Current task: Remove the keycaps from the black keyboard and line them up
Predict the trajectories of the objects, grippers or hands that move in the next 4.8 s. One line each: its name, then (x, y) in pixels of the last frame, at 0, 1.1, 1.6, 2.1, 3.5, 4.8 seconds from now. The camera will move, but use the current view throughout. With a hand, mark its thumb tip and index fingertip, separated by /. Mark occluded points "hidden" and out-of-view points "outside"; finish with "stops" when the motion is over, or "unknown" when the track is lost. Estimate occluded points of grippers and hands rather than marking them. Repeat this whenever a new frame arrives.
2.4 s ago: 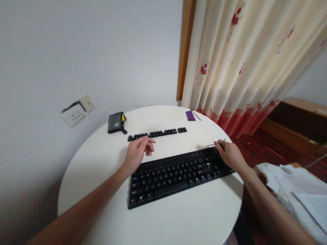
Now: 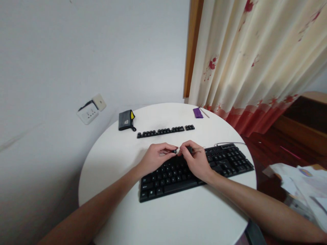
wire keycap puller with black handle: (190, 149) (185, 155) (184, 146) (203, 123) (223, 118) (237, 142)
black keycap: (175, 151) (173, 152) (178, 147) (199, 127) stops
left hand: (175, 154)/(176, 151) (174, 154)/(173, 150) (174, 156)/(172, 149) (166, 143)/(166, 145) (168, 144)/(168, 146) (169, 144)/(170, 147)
right hand: (182, 147)/(181, 152) (179, 156)/(174, 152) (180, 150)/(180, 148) (201, 128)/(200, 127) (225, 109)/(215, 117) (229, 139)/(233, 146)

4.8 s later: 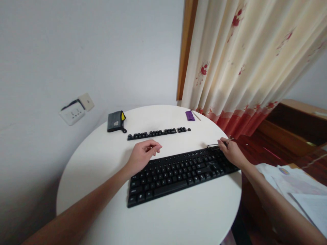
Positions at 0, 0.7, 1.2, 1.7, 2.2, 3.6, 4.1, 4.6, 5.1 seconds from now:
wire keycap puller with black handle: (225, 144) (227, 143) (228, 142) (190, 139) (178, 149) (177, 157) (194, 126) stops
black keycap: hidden hidden (213, 149) (174, 147) (164, 153) (165, 152) (187, 126) (192, 129) (191, 129)
left hand: (160, 147)/(161, 149) (161, 147)/(161, 150) (161, 148)/(160, 151) (163, 150)/(166, 142) (165, 155)/(166, 150) (165, 154)/(163, 150) (155, 141)/(159, 145) (153, 140)/(158, 146) (151, 139)/(156, 144)
right hand: (218, 141)/(221, 148) (221, 139)/(224, 148) (224, 137)/(226, 146) (181, 138)/(182, 145) (170, 149)/(169, 154) (169, 155)/(164, 153) (187, 129)/(187, 127) (195, 131)/(194, 130) (193, 131)/(192, 129)

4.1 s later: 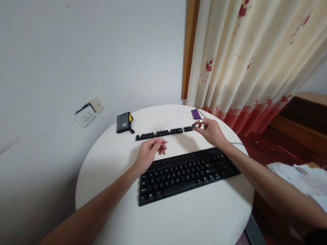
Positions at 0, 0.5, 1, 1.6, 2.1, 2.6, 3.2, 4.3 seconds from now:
wire keycap puller with black handle: (201, 125) (204, 124) (203, 125) (202, 125) (220, 113) (245, 135) (241, 142) (239, 144)
right hand: (194, 128)/(194, 126) (202, 130)/(200, 129) (200, 130)/(198, 128) (200, 130)/(198, 128) (217, 105)/(212, 113) (245, 125)/(241, 136) (238, 135)/(237, 143) (236, 136)/(235, 145)

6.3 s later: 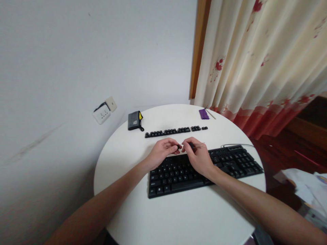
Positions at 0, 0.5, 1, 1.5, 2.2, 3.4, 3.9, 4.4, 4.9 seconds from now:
wire keycap puller with black handle: (192, 146) (190, 148) (194, 145) (190, 146) (214, 119) (212, 123) stops
black keycap: (180, 146) (178, 147) (179, 147) (178, 144) (206, 121) (208, 126) stops
left hand: (178, 148)/(178, 146) (180, 152)/(177, 147) (179, 149)/(180, 147) (178, 147)/(177, 142) (168, 135)/(171, 137) (168, 136)/(171, 140) stops
right hand: (185, 144)/(183, 148) (183, 145)/(181, 149) (186, 143)/(185, 147) (186, 144)/(179, 142) (207, 124)/(207, 121) (211, 129)/(209, 127) stops

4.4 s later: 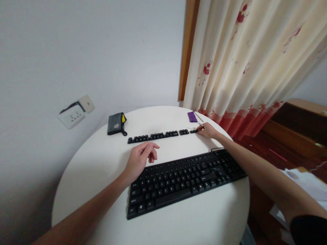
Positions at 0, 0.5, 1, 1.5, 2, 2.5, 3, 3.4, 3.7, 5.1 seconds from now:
wire keycap puller with black handle: (201, 127) (201, 127) (239, 124) (240, 146) (236, 146) (238, 146) (241, 146) (208, 140) (180, 149) (193, 145)
black keycap: hidden hidden hidden hidden hidden hidden hidden (191, 149) (166, 157) (169, 145)
left hand: (154, 144)/(158, 149) (154, 145)/(158, 149) (154, 144)/(158, 149) (155, 144)/(158, 149) (154, 144)/(158, 149) (155, 144)/(158, 149) (156, 145)/(159, 149) (165, 153)/(166, 150) (167, 159)/(168, 149) (160, 149)/(161, 148)
right hand: (199, 133)/(197, 131) (199, 132)/(198, 129) (243, 113)/(229, 122) (240, 137)/(238, 148) (227, 144)/(230, 151) (235, 139)/(234, 148) (240, 136)/(238, 145) (197, 137)/(198, 145) (171, 148)/(171, 157) (186, 140)/(184, 149)

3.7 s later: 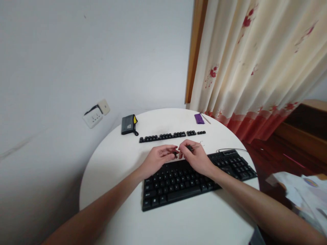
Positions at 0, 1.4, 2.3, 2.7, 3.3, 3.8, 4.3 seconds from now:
wire keycap puller with black handle: (189, 148) (200, 145) (183, 139) (184, 141) (188, 148) (213, 125) (211, 129)
black keycap: (175, 154) (178, 144) (173, 143) (172, 148) (174, 150) (205, 129) (207, 131)
left hand: (176, 156)/(177, 148) (170, 147)/(170, 147) (170, 150)/(171, 145) (173, 151)/(172, 147) (173, 153)/(172, 149) (167, 147)/(170, 147) (168, 148)/(171, 149)
right hand: (181, 146)/(181, 154) (195, 139)/(192, 148) (173, 143)/(176, 147) (172, 147)/(174, 147) (175, 153)/(173, 149) (207, 130)/(205, 129) (210, 132)/(207, 131)

